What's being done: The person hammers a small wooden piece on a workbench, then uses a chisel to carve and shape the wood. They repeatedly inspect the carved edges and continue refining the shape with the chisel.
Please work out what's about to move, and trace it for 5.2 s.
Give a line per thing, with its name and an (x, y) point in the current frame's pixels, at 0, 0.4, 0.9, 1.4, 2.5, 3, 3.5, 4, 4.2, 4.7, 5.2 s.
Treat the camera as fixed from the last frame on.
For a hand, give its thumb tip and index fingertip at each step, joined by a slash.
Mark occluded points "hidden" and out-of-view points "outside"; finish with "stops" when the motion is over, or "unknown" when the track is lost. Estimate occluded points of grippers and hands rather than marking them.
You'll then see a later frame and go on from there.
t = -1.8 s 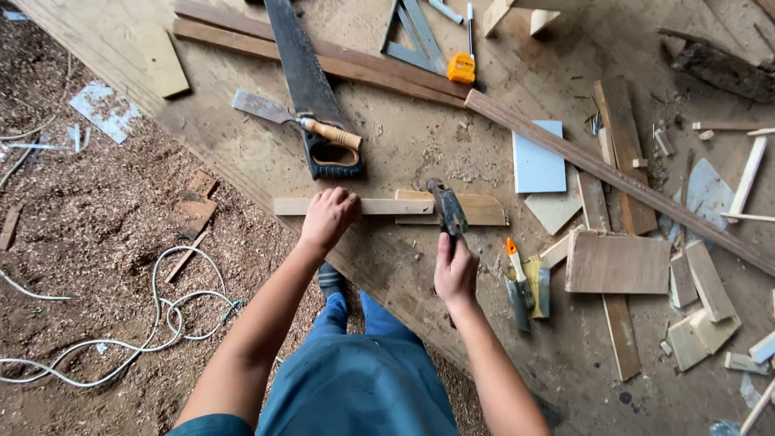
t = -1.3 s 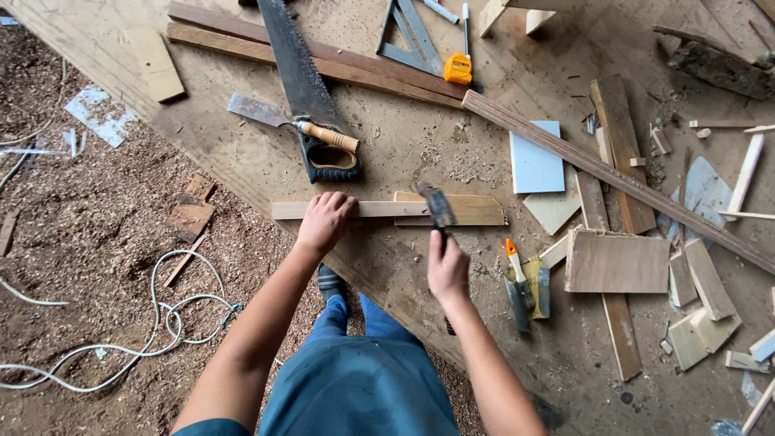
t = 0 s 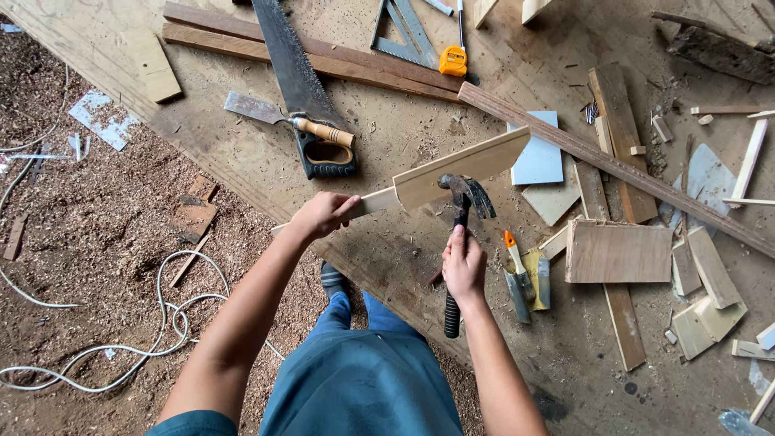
claw hammer with black grip: (459, 236) (448, 246) (429, 234) (455, 234) (444, 246) (426, 247) (422, 242) (411, 238) (409, 239) (402, 238) (411, 225)
left hand: (359, 198)/(354, 213) (351, 211)/(345, 186) (348, 212)/(345, 189) (353, 199)/(346, 204) (351, 204)/(352, 187) (345, 201)/(353, 188) (352, 204)/(353, 188) stops
right hand: (459, 229)/(448, 251) (443, 236)/(437, 256) (421, 232)/(419, 227) (453, 228)/(445, 249) (446, 230)/(437, 250) (432, 231)/(420, 251) (428, 229)/(415, 247) (398, 232)/(410, 242) stops

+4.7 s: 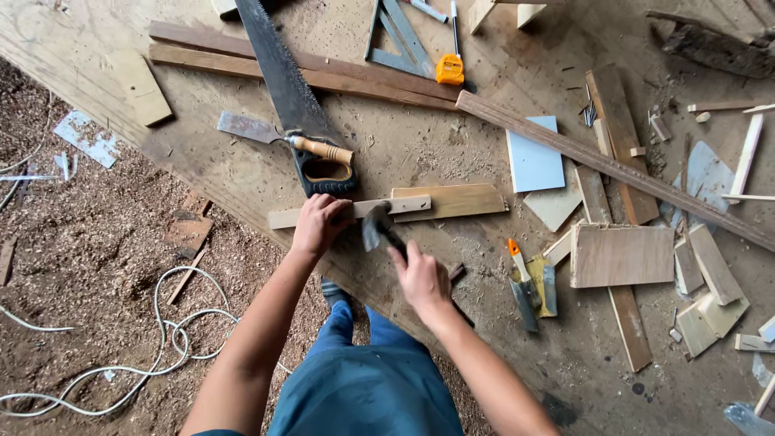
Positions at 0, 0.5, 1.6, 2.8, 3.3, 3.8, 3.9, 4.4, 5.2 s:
wooden blade-shaped board with stick handle: (397, 205) (401, 199) (399, 205) (398, 202) (398, 204) (403, 202) (410, 198) (442, 158) (462, 163)
claw hammer with black grip: (404, 252) (412, 238) (433, 238) (443, 243) (439, 250) (468, 280) (472, 281) (462, 256) (463, 249)
left hand: (348, 218)/(350, 200) (350, 217)/(347, 199) (351, 220)/(350, 200) (352, 218)/(349, 198) (350, 220)/(349, 200) (365, 217)/(360, 198) (372, 214)/(364, 203) (401, 199)/(409, 222) (420, 229)/(432, 230)
right hand: (394, 243)/(406, 254) (399, 243)/(410, 257) (422, 237)/(417, 248) (440, 235)/(431, 253) (438, 233)/(435, 254) (471, 258)/(458, 279) (479, 260)/(464, 279) (457, 252)/(463, 258) (442, 226)/(430, 225)

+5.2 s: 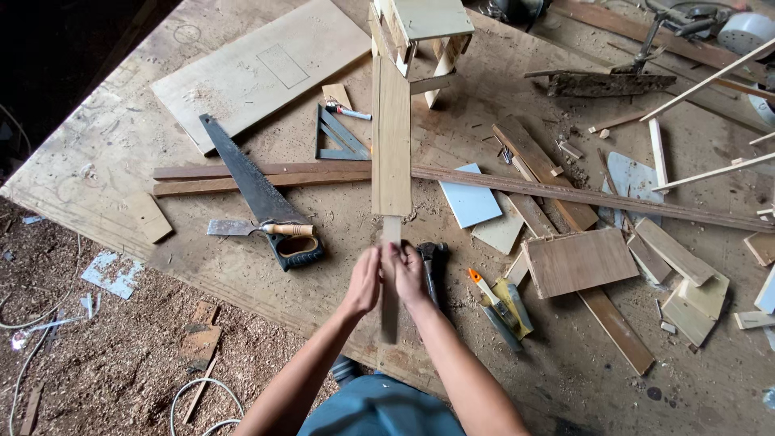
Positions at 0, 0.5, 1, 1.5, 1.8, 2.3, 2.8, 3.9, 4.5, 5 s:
wooden blade-shaped board with stick handle: (391, 194) (433, 202) (449, 239) (495, 250) (523, 268) (559, 267) (541, 260) (547, 279) (561, 294) (582, 309)
curled grey sandpaper with yellow backing: (509, 314) (509, 314) (509, 314) (509, 314) (509, 314) (509, 314) (509, 311) (562, 287) (575, 289) (550, 306)
left hand: (373, 249)/(386, 252) (379, 254)/(386, 265) (441, 273)/(447, 261) (498, 296)/(495, 277) (513, 281)/(516, 263) (548, 277)/(551, 271) (534, 280)/(532, 265) (538, 298)/(534, 295) (557, 290)/(556, 275) (577, 308)/(575, 294)
right hand: (394, 247)/(386, 250) (419, 273)/(414, 280) (437, 317)/(430, 326) (474, 324)/(472, 324) (503, 336)/(499, 339) (555, 333)/(530, 319) (509, 338)/(519, 330) (587, 315)/(573, 290) (599, 334)/(590, 298) (563, 320)/(551, 291)

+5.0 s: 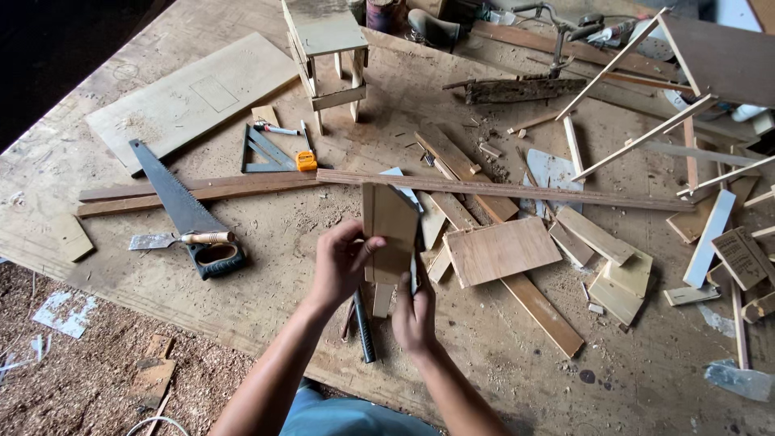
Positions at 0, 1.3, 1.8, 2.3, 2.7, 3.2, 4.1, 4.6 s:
wooden blade-shaped board with stick handle: (390, 242) (380, 240) (371, 218) (368, 212) (377, 222) (376, 226) (373, 202) (361, 227)
curled grey sandpaper with yellow backing: (415, 266) (415, 210) (398, 259) (404, 283) (428, 288) (416, 281) stops
left hand: (382, 241)/(384, 230) (370, 237)/(376, 231) (366, 213)/(367, 209) (364, 204)/(366, 198) (372, 219)/(376, 212) (372, 221)/(371, 216) (364, 213)/(360, 206) (352, 235)/(349, 226)
right hand: (408, 269)/(403, 247) (414, 240)/(410, 245) (383, 282)/(389, 258) (408, 300)/(413, 291) (403, 281)/(419, 276) (398, 266)/(398, 263) (361, 325)/(365, 328) (346, 305)/(354, 314)

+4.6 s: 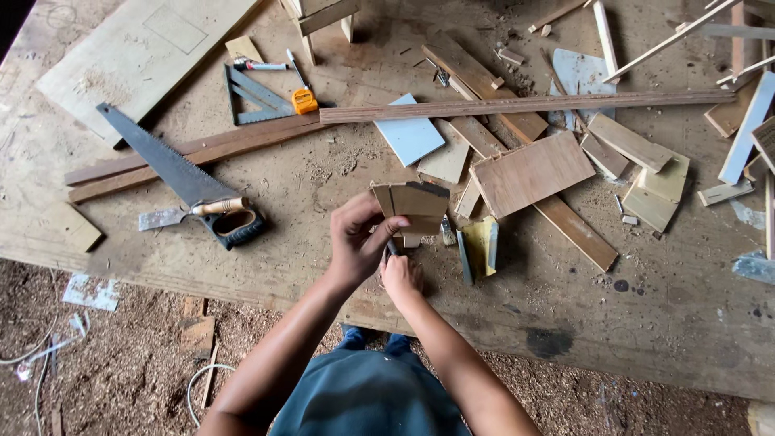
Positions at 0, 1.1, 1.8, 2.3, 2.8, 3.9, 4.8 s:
wooden blade-shaped board with stick handle: (413, 210) (422, 207) (426, 201) (428, 199) (431, 205) (429, 197) (443, 204)
left hand: (405, 220)/(399, 210) (416, 208)/(413, 196) (418, 204)/(414, 191) (420, 205)/(417, 195) (423, 206)/(419, 189) (422, 201)/(421, 188) (433, 209)/(435, 196)
right hand: (380, 261)/(390, 269) (440, 245)/(444, 220) (442, 245)/(451, 219) (442, 245)/(450, 219) (444, 243)/(452, 217) (450, 258)/(447, 242) (457, 241)/(464, 215)

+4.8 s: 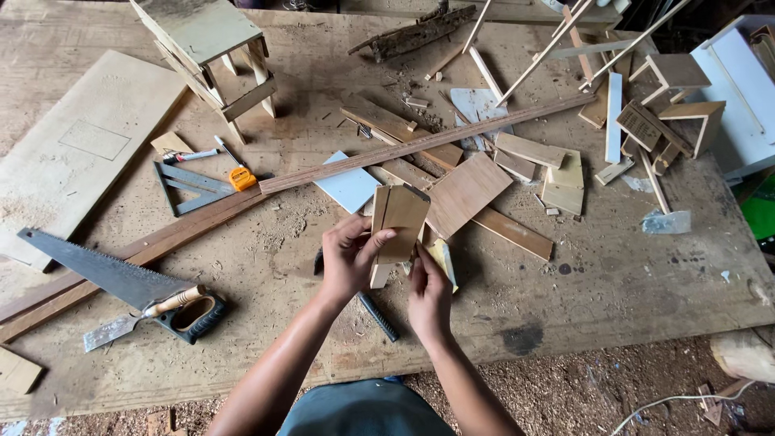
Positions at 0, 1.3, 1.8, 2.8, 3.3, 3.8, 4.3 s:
small folded dark red sandpaper: (415, 251) (416, 246) (422, 246) (425, 247) (426, 245) (421, 243) (428, 237)
left hand: (391, 234)/(388, 223) (412, 248)/(393, 221) (409, 252)/(398, 225) (413, 241)/(411, 226) (413, 240)/(411, 226) (401, 229)/(383, 203) (400, 230)/(393, 218)

